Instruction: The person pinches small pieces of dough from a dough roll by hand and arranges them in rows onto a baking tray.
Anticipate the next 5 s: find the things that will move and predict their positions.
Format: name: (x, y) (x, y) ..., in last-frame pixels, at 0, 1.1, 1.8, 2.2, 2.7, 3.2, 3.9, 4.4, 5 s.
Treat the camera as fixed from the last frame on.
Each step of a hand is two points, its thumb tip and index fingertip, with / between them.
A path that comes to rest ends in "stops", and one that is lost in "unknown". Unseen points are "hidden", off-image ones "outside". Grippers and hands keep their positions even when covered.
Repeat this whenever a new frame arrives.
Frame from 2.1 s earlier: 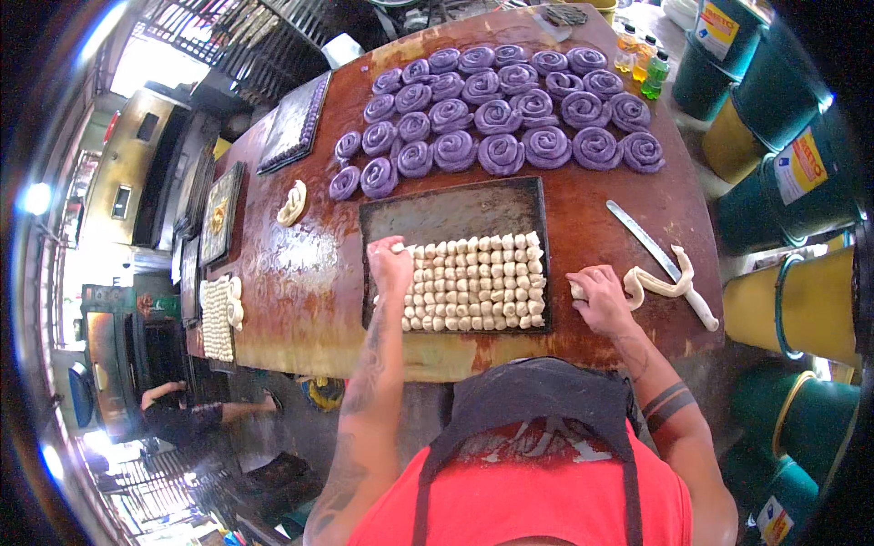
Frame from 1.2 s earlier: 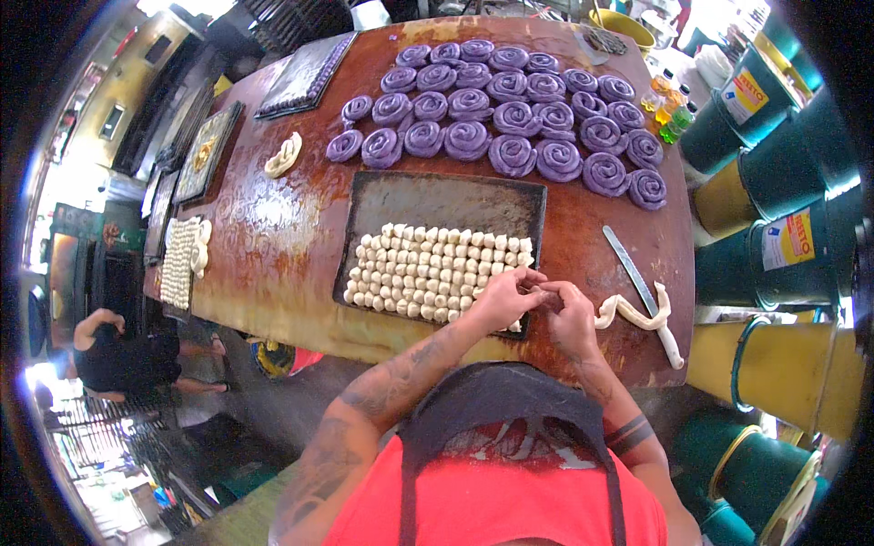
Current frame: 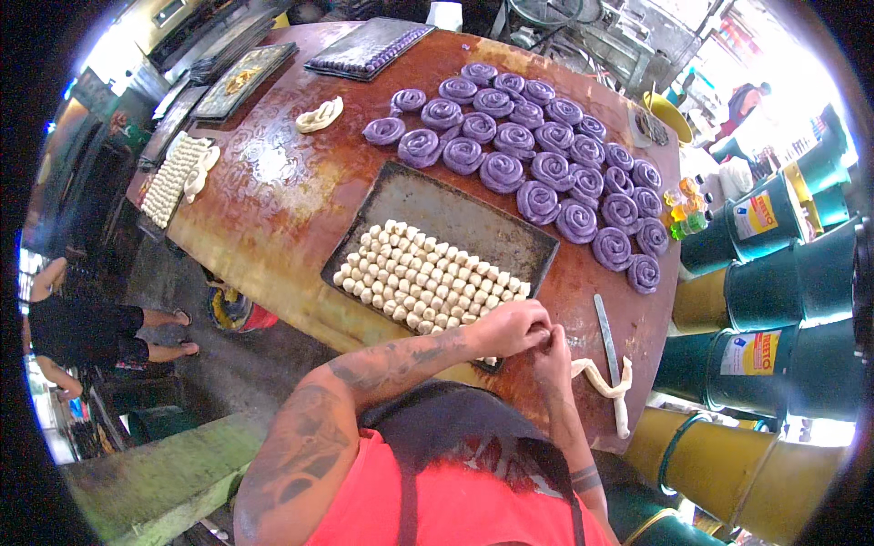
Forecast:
short white dough rope: (595, 377) (611, 388) (596, 383) (597, 386) (600, 385) (595, 384) (599, 385) (595, 378) (611, 380)
left hand: (546, 338)/(549, 328) (499, 281)/(503, 274) (533, 334)/(531, 329) (528, 271)/(529, 263) (566, 353)/(571, 342) (510, 280)/(510, 275) (568, 348)/(571, 337) (531, 324)/(528, 317) (549, 309)/(553, 300)
right hand: (542, 337)/(541, 323) (572, 351)/(573, 348) (533, 350)/(542, 342) (550, 353)/(553, 344) (550, 345)/(552, 338) (541, 363)/(549, 354) (554, 347)/(553, 351) (535, 357)/(542, 348) (567, 353)/(571, 356)

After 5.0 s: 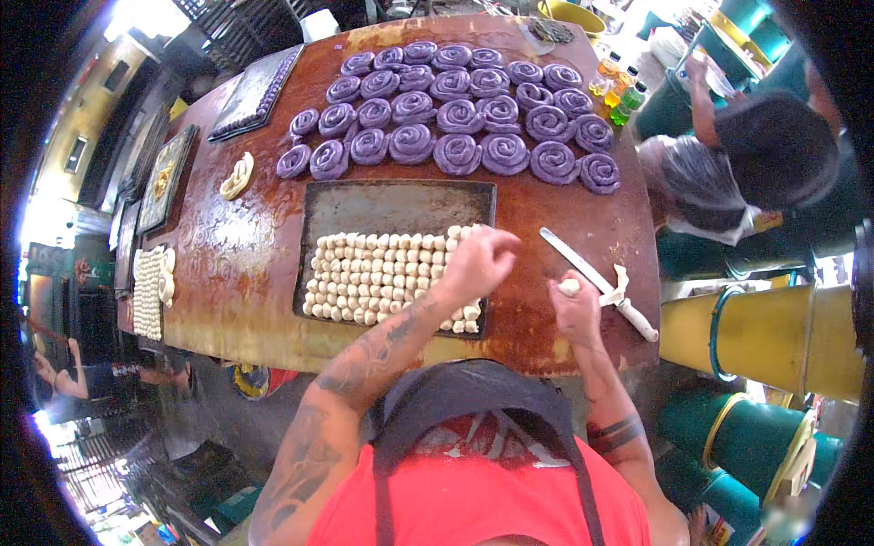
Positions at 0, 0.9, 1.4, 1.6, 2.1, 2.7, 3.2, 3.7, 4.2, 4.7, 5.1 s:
short white dough rope: (605, 298) (610, 293) (714, 263) (588, 297) (565, 323) (581, 319) (564, 319) (571, 320) (573, 318) (574, 317) (546, 284)
left hand: (507, 254)/(508, 243) (443, 231)/(441, 215) (475, 265)/(475, 254) (513, 283)/(516, 272) (494, 290)/(493, 279) (433, 234)/(430, 220) (506, 282)/(504, 272) (406, 219)/(403, 213) (526, 299)/(533, 284) (452, 259)/(452, 255) (419, 230)/(415, 221)
right hand: (548, 288)/(554, 290) (565, 287)/(565, 283) (741, 289)/(735, 281) (569, 292)/(573, 295) (496, 299)/(503, 280) (525, 270)/(525, 279) (508, 285)/(510, 272) (512, 308)/(515, 289) (518, 290)/(520, 289) (508, 309)/(514, 296) (535, 282)/(536, 291)

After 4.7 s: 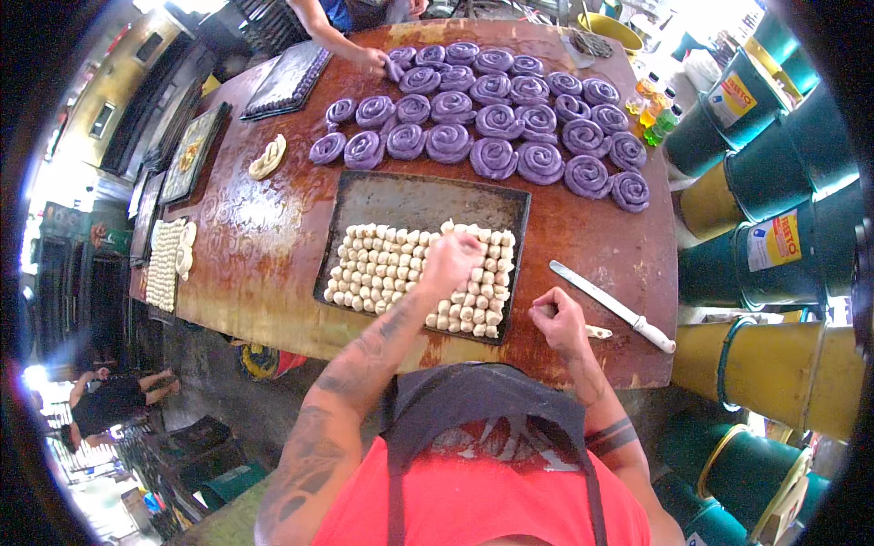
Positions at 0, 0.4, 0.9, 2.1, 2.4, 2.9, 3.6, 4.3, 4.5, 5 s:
short white dough rope: (591, 330) (567, 295) (546, 299) (542, 293) (559, 300) (569, 293) (545, 307) (539, 290) (539, 289) (574, 298)
left hand: (478, 262)/(478, 258) (447, 231)/(444, 221) (536, 296)/(533, 286) (535, 293)/(532, 285) (489, 261)/(488, 253) (453, 232)/(449, 218) (477, 263)/(476, 258) (536, 294)/(541, 279) (523, 281)/(521, 271) (391, 218)/(390, 209)
right hand: (528, 317)/(535, 304) (557, 292)/(558, 301) (536, 302)/(541, 289) (535, 300)/(540, 284) (545, 304)/(549, 293) (555, 285)/(555, 291) (538, 291)/(542, 291) (525, 295)/(525, 289) (531, 293)/(533, 280) (578, 280)/(576, 287)

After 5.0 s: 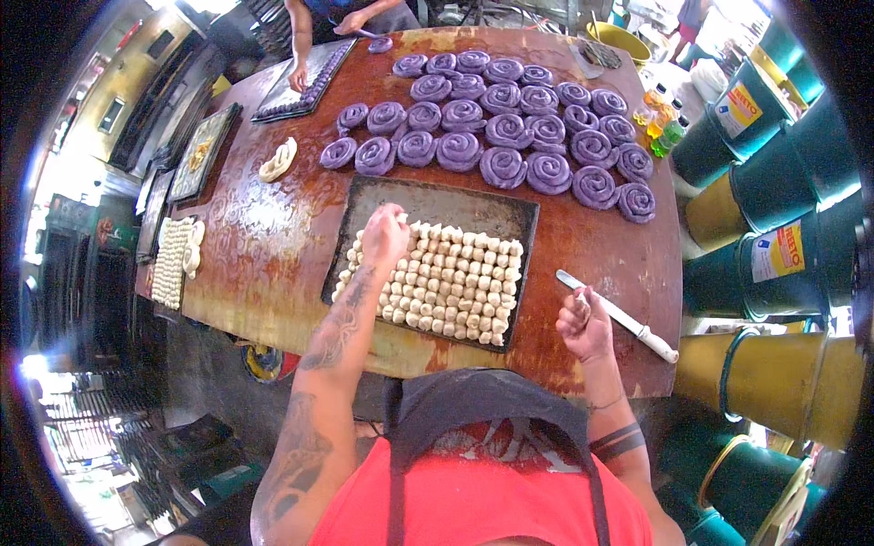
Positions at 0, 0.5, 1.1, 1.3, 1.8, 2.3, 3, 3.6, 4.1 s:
thick white dough coil: (193, 257) (193, 257) (193, 257) (193, 257) (193, 257) (193, 257) (209, 243) (317, 221) (317, 221)
loosely folded white dough coil: (279, 160) (279, 160) (279, 160) (279, 160) (279, 160) (279, 160) (279, 160) (295, 156) (274, 229)
left hand: (401, 224)/(400, 215) (538, 301)/(542, 287) (401, 221)/(395, 208) (403, 230)/(400, 222) (328, 282)/(324, 272) (219, 276)/(209, 274) (213, 246)/(208, 241) (300, 170)/(286, 165) (275, 235)/(279, 223)
right hand: (584, 289)/(583, 296) (528, 300)/(528, 297) (568, 310)/(572, 308) (565, 319)/(568, 317) (475, 288)/(478, 288) (370, 288)/(373, 286) (370, 295)/(375, 293) (372, 293)/(376, 291) (379, 285)/(382, 283)

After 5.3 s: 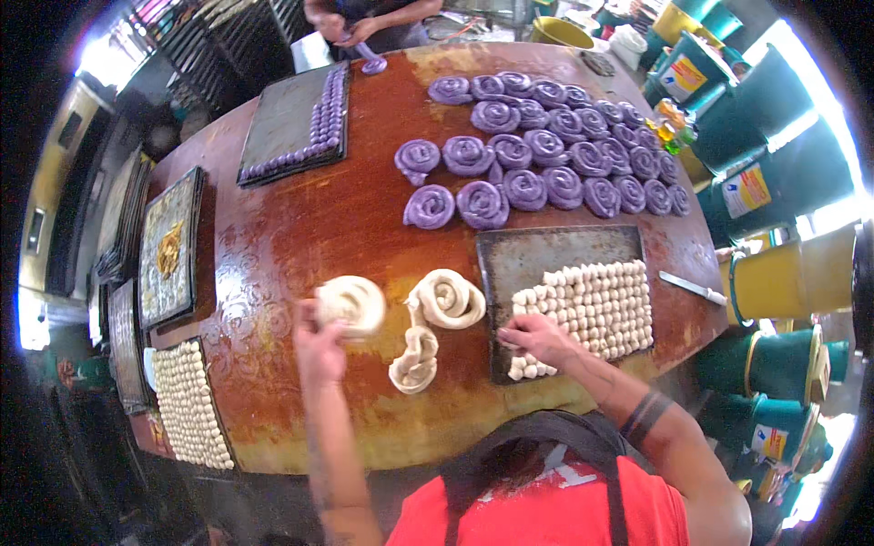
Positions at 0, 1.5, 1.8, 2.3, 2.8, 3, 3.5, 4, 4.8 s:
long white dough roll: (351, 306) (729, 299) (700, 307) (695, 313) (725, 313) (759, 309) (722, 304) (709, 299) (719, 298)
left hand: (340, 323)/(320, 304) (648, 327)/(639, 318) (628, 341)/(618, 335) (592, 351)/(584, 344) (606, 348)/(596, 342) (619, 335)/(607, 329) (679, 309)/(675, 299) (576, 284)/(571, 276) (670, 294)/(667, 284)
right hand: (504, 337)/(505, 338) (721, 288)/(712, 283) (684, 301)/(680, 294) (625, 362)/(617, 360) (726, 242)/(718, 245) (778, 269)/(772, 268) (660, 313)/(660, 303) (651, 316)/(651, 302) (653, 300)/(653, 293)

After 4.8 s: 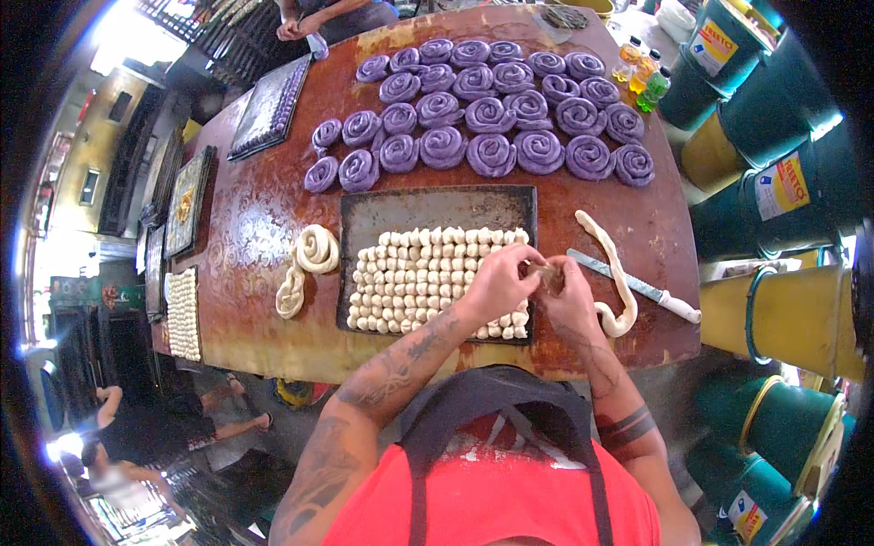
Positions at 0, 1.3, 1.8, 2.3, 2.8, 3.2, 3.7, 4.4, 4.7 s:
left hand: (550, 277)/(551, 263) (545, 284)/(542, 273) (355, 244)/(350, 234) (503, 267)/(518, 246) (504, 310)/(522, 300) (507, 326)/(523, 323) (566, 319)/(574, 310) (521, 219)/(523, 207) (553, 249)/(554, 233)
right hand: (538, 283)/(544, 275) (547, 287)/(551, 279) (561, 305)/(556, 285) (555, 311)/(561, 281) (556, 303)/(562, 282) (647, 300)/(643, 316) (558, 316)/(561, 309) (565, 312)/(570, 301) (579, 306)/(586, 312)

